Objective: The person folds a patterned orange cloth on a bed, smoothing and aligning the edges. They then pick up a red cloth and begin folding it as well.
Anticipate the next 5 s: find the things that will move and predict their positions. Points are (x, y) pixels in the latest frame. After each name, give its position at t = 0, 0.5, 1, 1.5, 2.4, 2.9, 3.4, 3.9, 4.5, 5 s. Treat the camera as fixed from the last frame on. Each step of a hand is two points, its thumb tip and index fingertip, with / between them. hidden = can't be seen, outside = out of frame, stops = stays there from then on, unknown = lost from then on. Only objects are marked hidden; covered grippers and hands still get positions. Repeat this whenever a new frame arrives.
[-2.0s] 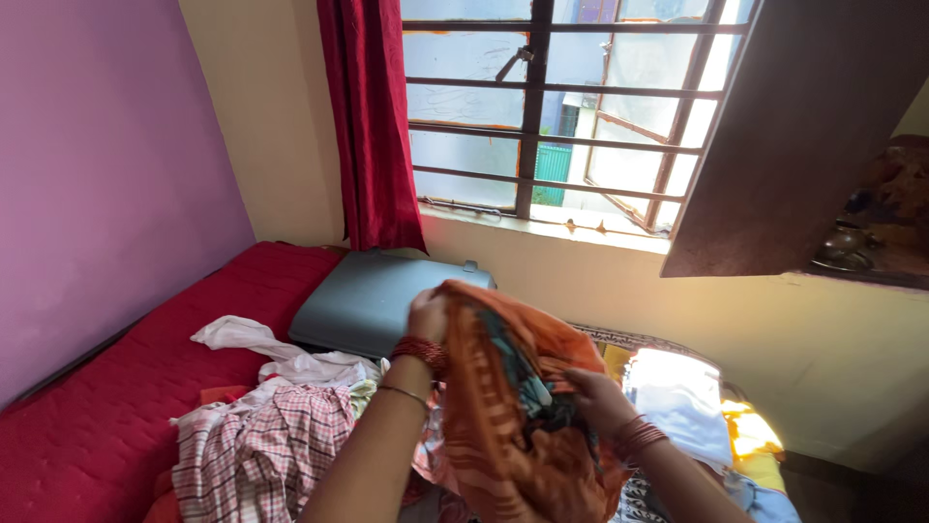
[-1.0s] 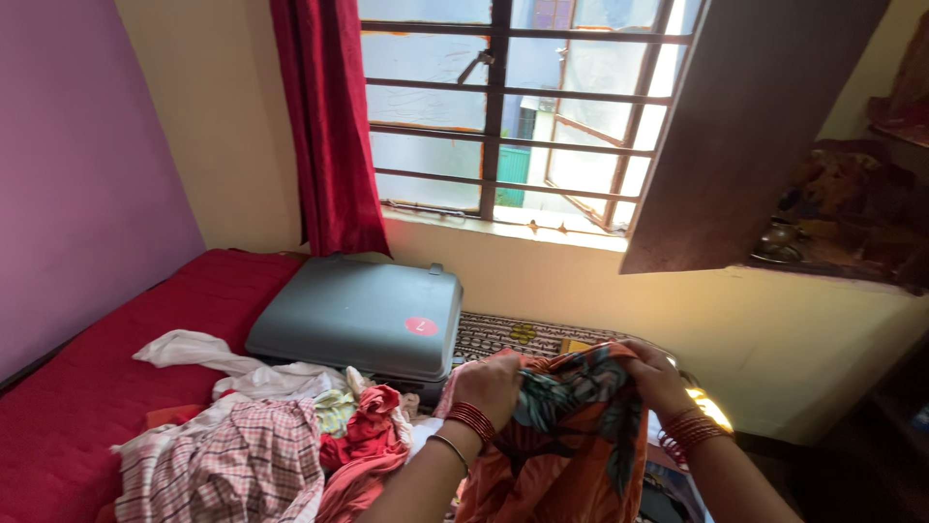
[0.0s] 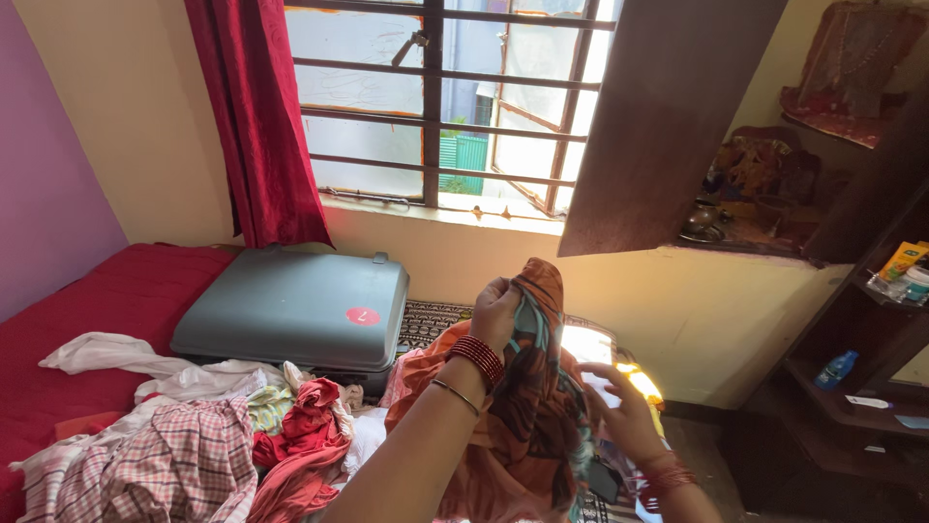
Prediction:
orange patterned dress with teal flowers: (515, 414) (496, 420) (522, 440) (537, 441) (522, 419) (525, 420) (532, 431) (540, 404) (490, 417) (498, 410)
left hand: (518, 278)/(526, 283) (424, 300)/(425, 305) (519, 370)/(513, 338) (500, 358)/(511, 345) (478, 294)/(489, 295) (412, 325)/(421, 335) (528, 367)/(522, 345) (409, 325)/(410, 332) (425, 280)/(449, 282) (450, 307)/(450, 306)
right hand: (588, 393)/(584, 370) (560, 374)/(560, 375) (539, 350)/(538, 352) (590, 350)/(591, 361) (575, 402)/(579, 391) (578, 356)/(568, 349) (564, 344)/(550, 337) (669, 334)/(657, 335) (576, 435)/(580, 423) (569, 323)/(549, 330)

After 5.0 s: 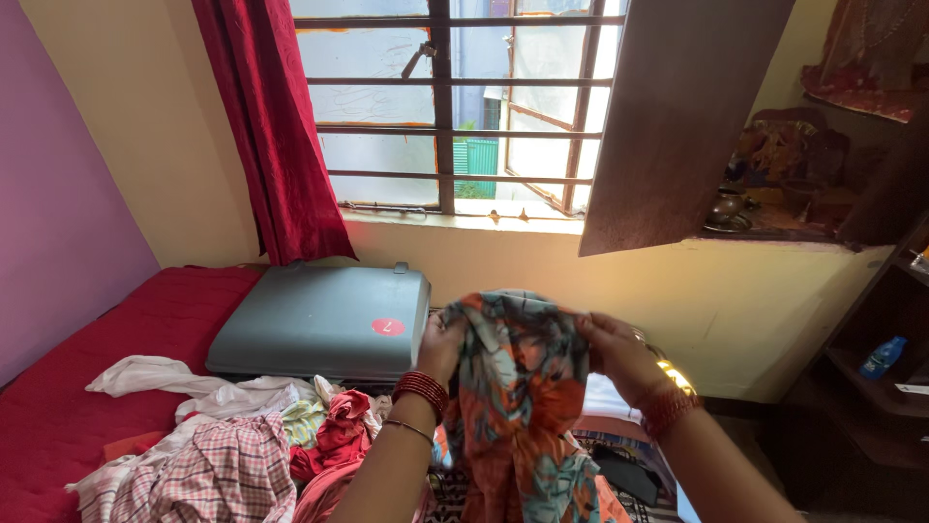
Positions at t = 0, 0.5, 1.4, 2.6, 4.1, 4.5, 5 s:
orange patterned dress with teal flowers: (520, 414) (536, 443) (560, 462) (593, 456) (525, 395) (529, 416) (514, 454)
left hand: (466, 314)/(466, 312) (522, 344)/(506, 332) (542, 366)/(554, 373) (480, 408)/(481, 409) (378, 286)/(383, 290) (385, 320)/(400, 306) (486, 364)/(509, 353)
right hand: (586, 322)/(567, 331) (526, 294)/(516, 299) (604, 363)/(579, 377) (724, 310)/(709, 304) (689, 282)/(694, 272) (684, 453)/(688, 445) (542, 421)/(544, 400)

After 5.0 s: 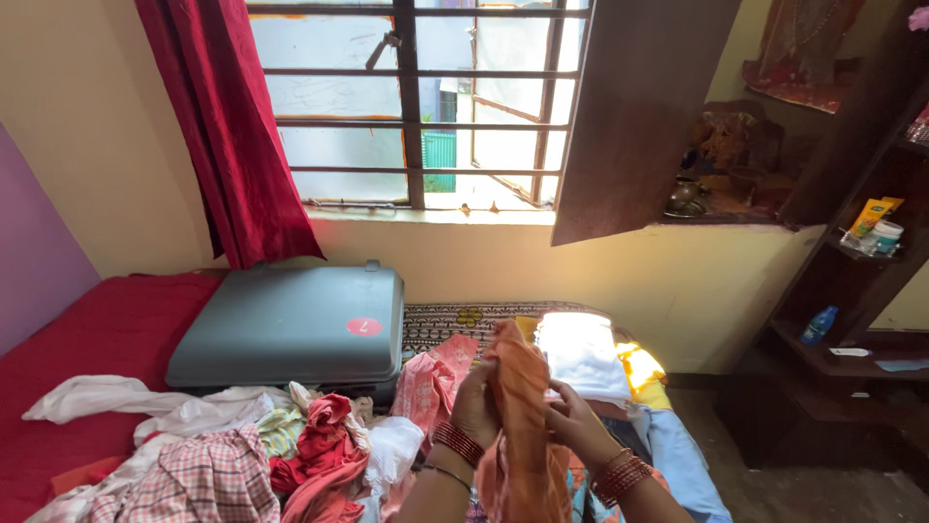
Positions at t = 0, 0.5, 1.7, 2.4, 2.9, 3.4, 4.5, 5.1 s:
orange patterned dress with teal flowers: (523, 443) (519, 436) (498, 467) outside outside outside outside (685, 510)
left hand: (493, 356)/(514, 343) (456, 364)/(482, 363) (476, 413)/(495, 407) (579, 492)/(588, 482) outside/(604, 522) (554, 499)/(564, 494) outside/(533, 511) (460, 414)/(454, 407)
right hand: (544, 409)/(543, 388) (563, 361)/(556, 357) (526, 436)/(508, 426) (748, 505)/(744, 476) outside (701, 487)/(690, 464) (634, 343)/(628, 329) (784, 324)/(775, 311)

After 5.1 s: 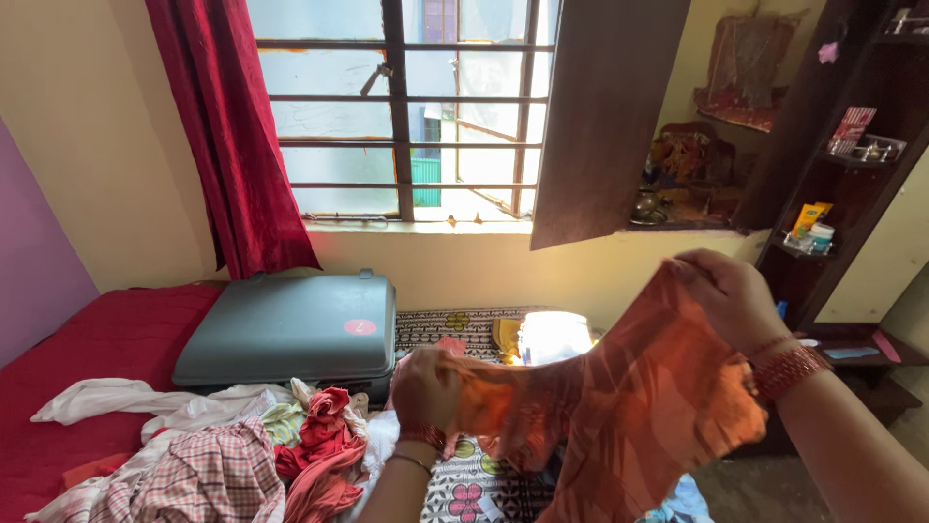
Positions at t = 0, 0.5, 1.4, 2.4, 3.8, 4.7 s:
orange patterned dress with teal flowers: (617, 414) (627, 435) (585, 453) (577, 468) (600, 445) (587, 441)
left hand: (447, 363)/(442, 358) (497, 366)/(495, 371) (556, 348)/(558, 339) (590, 372)/(587, 367) (519, 414)/(547, 433) (505, 357)/(489, 330)
right hand: (677, 269)/(674, 264) (700, 309)/(689, 306) (591, 370)/(582, 383) (588, 384)/(573, 394) (608, 342)/(602, 353) (635, 351)/(622, 358)

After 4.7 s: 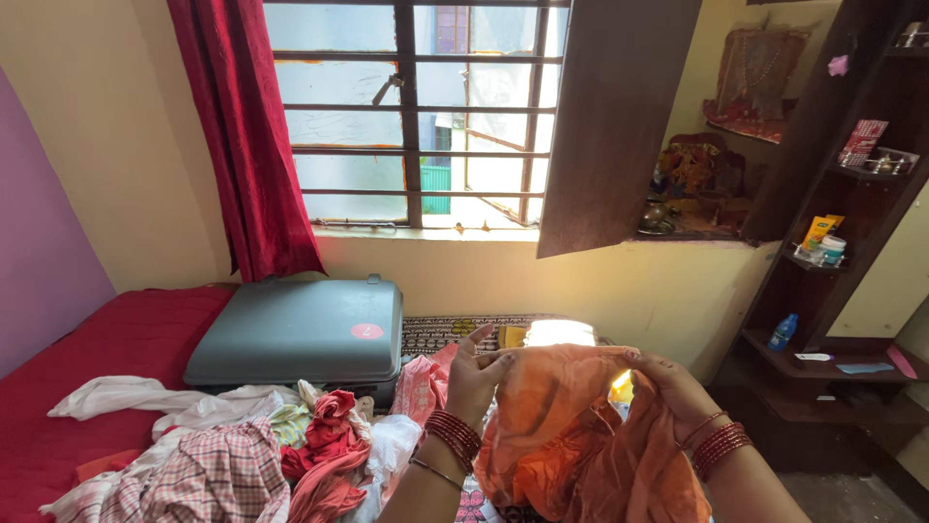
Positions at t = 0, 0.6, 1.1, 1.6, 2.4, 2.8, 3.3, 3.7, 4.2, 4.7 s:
orange patterned dress with teal flowers: (588, 443) (575, 441) (550, 468) (563, 521) outside hidden hidden hidden outside outside
left hand: (507, 358)/(492, 332) (495, 357)/(485, 339) (465, 344)/(465, 334) (484, 337)/(483, 327) outside unknown
right hand: (637, 353)/(624, 361) (592, 352)/(575, 356) (594, 362)/(588, 365) outside/(724, 520) unknown

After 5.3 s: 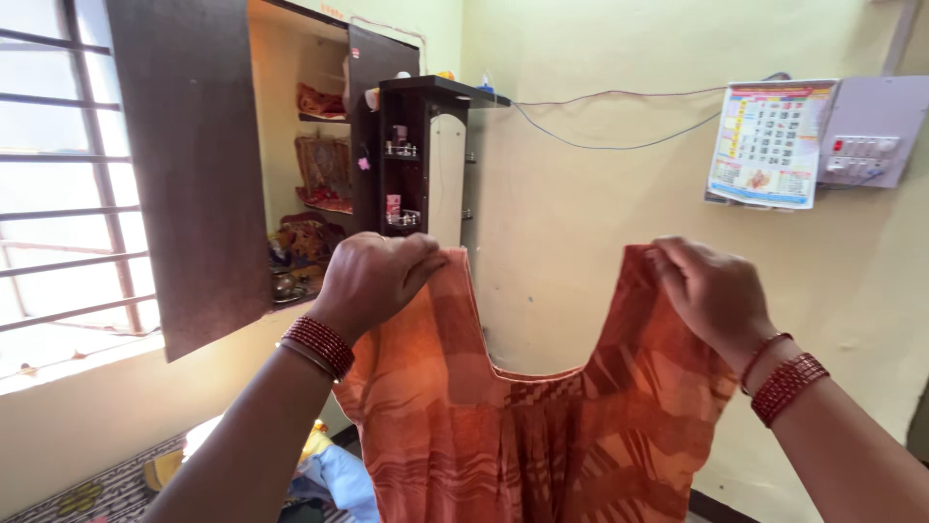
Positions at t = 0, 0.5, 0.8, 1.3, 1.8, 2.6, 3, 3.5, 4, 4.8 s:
orange patterned dress with teal flowers: (530, 443) (499, 436) (484, 443) (519, 472) (492, 430) (516, 441) (535, 458) (546, 450) (555, 435) (558, 439)
left hand: (441, 261)/(420, 258) (399, 257)/(386, 252) (394, 267)/(375, 264) (424, 300)/(416, 309) (508, 309)/(494, 320) (547, 322)/(533, 306) (553, 308)/(561, 307) (493, 351)/(496, 329) (484, 363)/(467, 339) (477, 367)/(479, 368)
right hand: (656, 261)/(659, 251) (629, 252)/(634, 246) (612, 278)/(614, 269) (596, 300)/(591, 305) (525, 310)/(519, 325) (565, 295)/(542, 312) (564, 302)/(556, 305) (546, 311)/(541, 323) (548, 304)/(555, 313) (586, 301)/(591, 310)

